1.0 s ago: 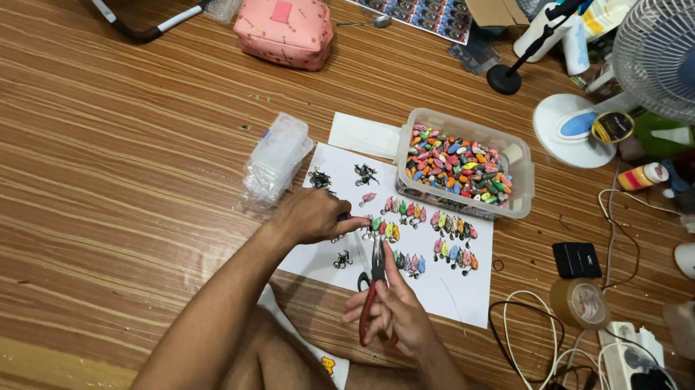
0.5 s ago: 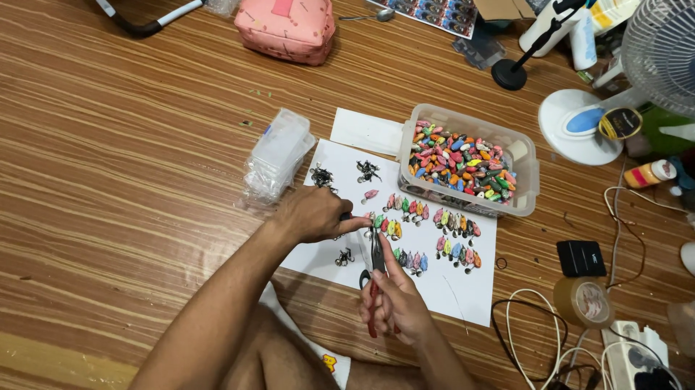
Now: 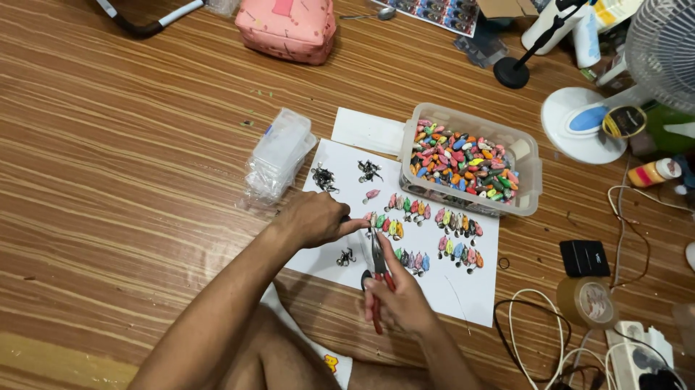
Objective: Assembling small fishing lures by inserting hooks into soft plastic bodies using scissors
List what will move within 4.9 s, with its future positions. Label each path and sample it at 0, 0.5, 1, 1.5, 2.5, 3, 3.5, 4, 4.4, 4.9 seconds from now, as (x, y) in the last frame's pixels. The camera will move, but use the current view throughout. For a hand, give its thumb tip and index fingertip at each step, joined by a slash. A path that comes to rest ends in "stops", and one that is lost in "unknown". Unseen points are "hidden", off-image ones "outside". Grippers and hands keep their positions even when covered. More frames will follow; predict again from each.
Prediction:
red-handled needle-nose pliers: (380, 276) (374, 280) (373, 272) (371, 274) (421, 239) (434, 258) (422, 271) (419, 271) (411, 272) (390, 261)
small red-and-black pliers: (344, 219) (344, 217) (345, 217) (346, 218) (374, 222) (374, 239) (370, 239) (372, 240) (369, 238) (357, 216)
small silver metal lure fitting: hidden hidden hidden hidden (396, 239) (391, 242) (389, 243) (385, 243) (382, 243) hidden
left hand: (365, 223)/(332, 225) (366, 222)/(333, 221) (368, 223)/(335, 223) (368, 224)/(339, 223) (388, 233)/(387, 238) (386, 254)/(402, 244) (387, 255)/(399, 242) (383, 254)/(400, 244) (378, 255)/(392, 248) (364, 230)/(364, 219)
right hand: (365, 280)/(382, 230) (372, 279)/(385, 240) (369, 273)/(382, 234) (368, 271)/(387, 234) (407, 238)/(396, 242) (429, 270)/(420, 243) (419, 281)/(411, 259) (419, 283)/(408, 263) (406, 283)/(396, 273) (389, 277)/(390, 250)

